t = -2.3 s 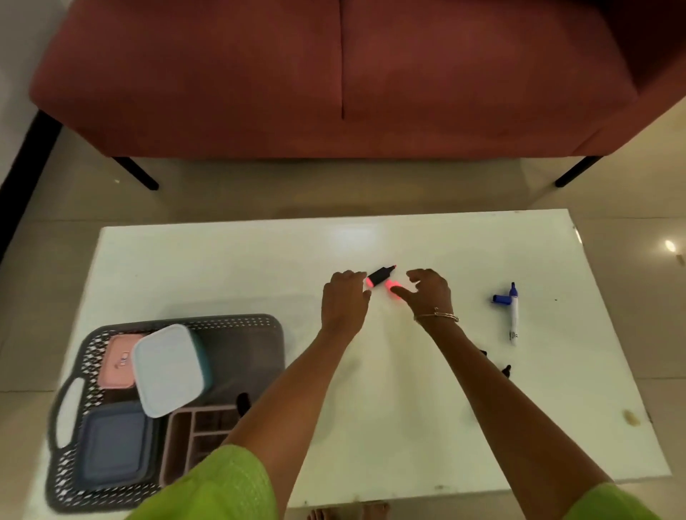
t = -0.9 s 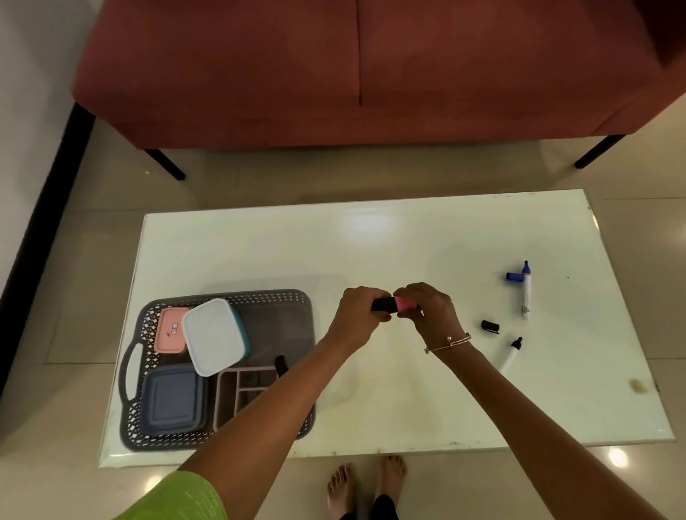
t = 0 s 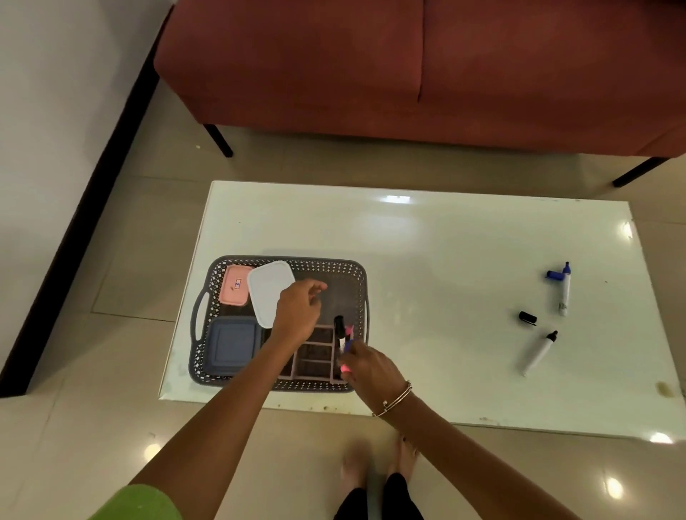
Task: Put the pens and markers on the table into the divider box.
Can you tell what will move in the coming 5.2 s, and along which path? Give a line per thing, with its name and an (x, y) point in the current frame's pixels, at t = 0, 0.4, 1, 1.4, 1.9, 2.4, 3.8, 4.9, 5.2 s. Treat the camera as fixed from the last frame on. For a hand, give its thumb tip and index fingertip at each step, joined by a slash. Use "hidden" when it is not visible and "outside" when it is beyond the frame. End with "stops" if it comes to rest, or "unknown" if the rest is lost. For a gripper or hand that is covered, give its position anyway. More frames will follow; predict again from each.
white marker with black tip: (540, 353) (540, 353) (528, 346) (529, 345) (522, 328) (455, 307) hidden hidden (287, 331)
black marker cap: (527, 317) (527, 317) (533, 320) (529, 326) (518, 313) (444, 293) hidden hidden (275, 327)
blue marker cap: (554, 276) (554, 276) (554, 276) (554, 276) (554, 276) (554, 276) (554, 276) (553, 276) (517, 248)
left hand: (313, 300)/(324, 286) (358, 296)/(372, 285) (527, 325)/(528, 313) (534, 324)/(530, 318) (522, 320)/(524, 313) (446, 305)/(452, 296) (294, 286)/(308, 261) (546, 275)/(548, 269) (531, 252)/(533, 257)
right hand: (351, 380)/(348, 371) (363, 378)/(359, 359) (548, 334)/(560, 358) (548, 344)/(553, 348) (544, 327)/(540, 321) (462, 305)/(462, 315) (329, 320)/(322, 315) (575, 291)/(581, 288) (567, 287)/(567, 287)

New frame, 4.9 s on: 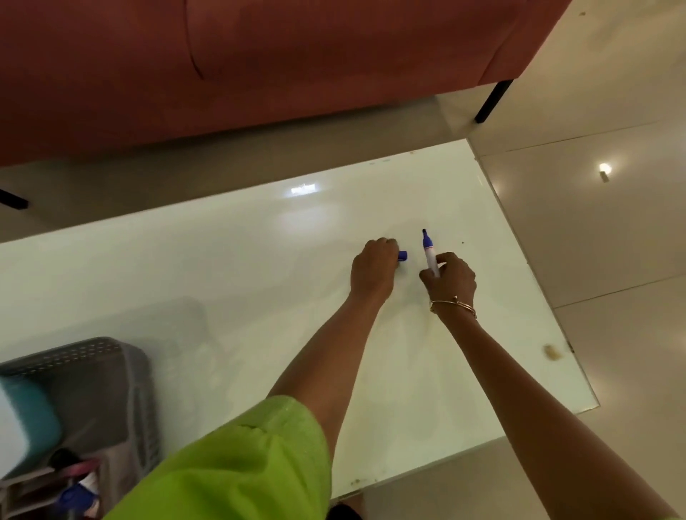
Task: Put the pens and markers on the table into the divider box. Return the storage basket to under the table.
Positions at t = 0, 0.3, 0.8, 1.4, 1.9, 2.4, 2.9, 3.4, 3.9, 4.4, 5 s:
white marker with black tip: hidden outside outside outside outside outside outside outside outside outside (158, 516)
white marker with blue tip: (431, 257) (393, 275) (269, 318) (155, 347) outside outside (2, 511) (2, 517) outside outside (164, 518)
blue marker cap: (401, 256) (319, 247) (212, 297) (102, 323) outside outside (0, 491) (8, 495) outside outside (165, 502)
gray perforated storage basket: (64, 434) (64, 434) (64, 434) (64, 434) (64, 434) (64, 434) (64, 434) (39, 470) outside outside (155, 508)
left hand: (391, 258)/(392, 250) (331, 249)/(337, 254) (214, 298)/(222, 303) (91, 349)/(110, 337) outside outside outside outside outside outside outside
right hand: (425, 270)/(433, 261) (387, 283)/(391, 280) (250, 323)/(267, 320) (121, 367)/(135, 363) outside outside (84, 414)/(131, 383) (122, 445)/(132, 431) outside outside (227, 477)/(230, 474)

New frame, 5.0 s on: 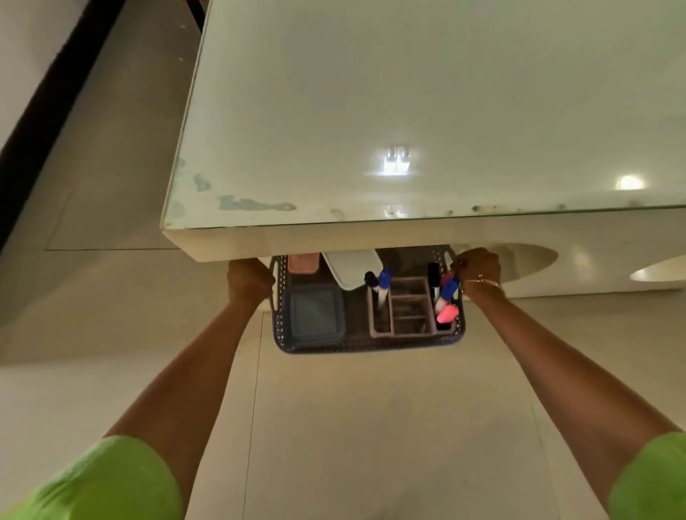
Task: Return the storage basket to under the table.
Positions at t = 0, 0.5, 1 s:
pink and black highlighter: (446, 316) (441, 285) (436, 254)
pink highlighter cap: (447, 313) (442, 283) (436, 251)
gray perforated storage basket: (367, 289) (374, 277) (382, 263)

